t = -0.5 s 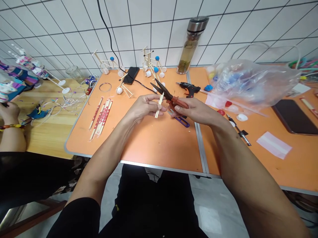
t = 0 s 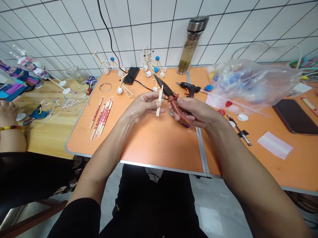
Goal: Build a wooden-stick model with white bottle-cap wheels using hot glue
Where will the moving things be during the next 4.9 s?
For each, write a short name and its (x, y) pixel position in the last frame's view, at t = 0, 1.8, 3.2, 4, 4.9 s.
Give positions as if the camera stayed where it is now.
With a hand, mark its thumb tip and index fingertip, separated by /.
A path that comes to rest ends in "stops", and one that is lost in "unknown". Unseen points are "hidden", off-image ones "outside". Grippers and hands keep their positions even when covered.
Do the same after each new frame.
red-handled long-nose pliers: (173, 100) (173, 102) (170, 104) (169, 104) (154, 129)
short wooden stick: (159, 100) (158, 108) (156, 110) (153, 108) (150, 95)
short wooden stick: (160, 101) (159, 108) (157, 111) (155, 109) (151, 95)
left hand: (165, 103)/(165, 97) (165, 111)/(166, 102) (162, 112)/(164, 105) (161, 111)/(161, 104) (158, 93)/(152, 90)
right hand: (175, 100)/(171, 109) (169, 111)/(176, 114) (171, 111)/(177, 117) (168, 111)/(173, 112) (159, 128)/(157, 124)

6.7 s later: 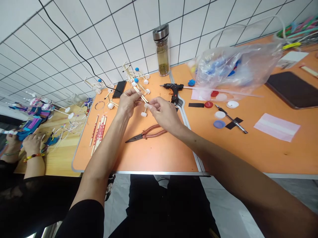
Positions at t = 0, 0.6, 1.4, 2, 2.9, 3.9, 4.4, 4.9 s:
short wooden stick: (140, 95) (131, 91) (135, 89) (135, 91) (135, 90) (136, 90) (135, 89) (133, 87)
short wooden stick: (142, 95) (138, 111) (134, 126) stops
left hand: (144, 92)/(140, 93) (134, 86)/(131, 91) (137, 86)/(135, 89) (139, 87)/(137, 90) (141, 87)/(138, 90) (141, 87)/(138, 90) (141, 87)/(139, 90) (136, 83)/(134, 88)
right hand: (149, 108)/(149, 108) (146, 116)/(147, 118) (144, 126)/(145, 131) stops

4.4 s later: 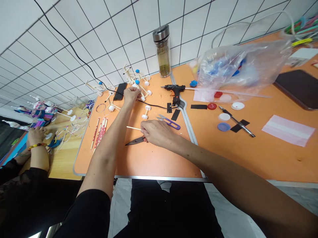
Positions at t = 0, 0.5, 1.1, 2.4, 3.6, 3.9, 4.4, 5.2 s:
short wooden stick: (136, 91) (133, 89) (129, 111) (141, 118) (141, 118) (144, 110) (156, 102) (159, 105)
short wooden stick: (135, 128) (135, 129) (145, 107) (138, 122) (135, 124) (138, 116) (154, 106) (155, 110)
stick axle with two white bottle-cap wheels: (147, 112) (147, 112) (147, 112) (147, 112) (147, 112) (147, 112) (147, 112) (134, 117)
left hand: (142, 89)/(139, 92) (136, 85)/(134, 90) (132, 107)/(128, 110) (139, 109)/(139, 114) (142, 112)/(142, 118) (137, 109)/(139, 112) (150, 108)/(146, 116) (137, 118)/(136, 122)
right hand: (145, 129)/(146, 134) (146, 129)/(147, 134) (155, 109)/(156, 111) (148, 122)/(148, 123) (147, 124)/(150, 127) (150, 117)/(152, 119) (162, 108)/(163, 111) (165, 111)/(163, 113)

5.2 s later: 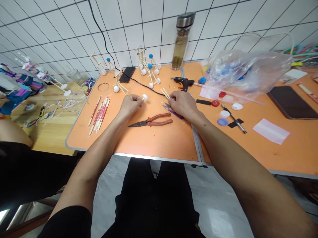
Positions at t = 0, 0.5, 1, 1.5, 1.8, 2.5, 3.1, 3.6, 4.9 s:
short wooden stick: (166, 93) (168, 89) (165, 89) (163, 90) (155, 93) (153, 96) (147, 96) (144, 94) (146, 92)
short wooden stick: (165, 95) (160, 100) stops
stick axle with two white bottle-cap wheels: (141, 100) (142, 101) (148, 106) (151, 107) (150, 108) (152, 108) (150, 106) (148, 104) (150, 107)
left hand: (143, 101)/(142, 105) (144, 101)/(143, 105) (150, 107)/(150, 110) (153, 109)/(152, 111) (153, 109)/(152, 111) (156, 109)/(154, 110) (154, 103)/(151, 107) (152, 101)/(150, 105) (149, 101)/(147, 104)
right hand: (172, 100)/(169, 103) (169, 97)/(166, 96) (160, 98)/(165, 95) (160, 98)/(163, 96) (154, 97)/(156, 100) (154, 98)/(154, 100) (153, 100)/(152, 100) (151, 107)/(149, 104) (155, 102)/(152, 97)

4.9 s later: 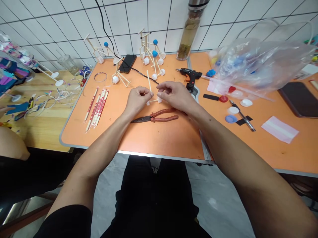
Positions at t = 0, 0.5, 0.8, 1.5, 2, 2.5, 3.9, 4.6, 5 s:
short wooden stick: (150, 83) (157, 87) (160, 85) (157, 88) (156, 89) (156, 85) (141, 82) stops
black hot glue gun: (191, 75) (191, 75) (191, 75) (191, 75) (191, 75) (191, 75) (191, 75) (193, 73) (195, 67)
left hand: (152, 94)/(150, 98) (155, 98)/(153, 100) (157, 94)/(156, 95) (155, 90)/(154, 92) (156, 89)/(154, 91) (161, 88)/(156, 88) (146, 78)/(140, 83) stops
right hand: (159, 95)/(155, 90) (153, 85)/(156, 87) (154, 82)/(158, 85) (154, 88)/(157, 90) (152, 87)/(156, 89) (148, 83)/(155, 85) unknown

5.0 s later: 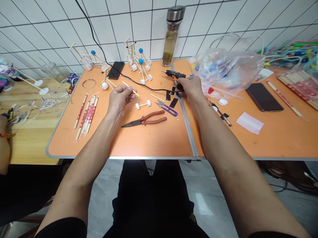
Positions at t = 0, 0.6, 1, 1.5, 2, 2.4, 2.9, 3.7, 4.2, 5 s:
black hot glue gun: (176, 74) (178, 62) (169, 65) (153, 75) (148, 79) (146, 80) stops
left hand: (134, 84)/(130, 91) (133, 85)/(129, 90) (131, 88)/(130, 89) (127, 87)/(128, 85) stops

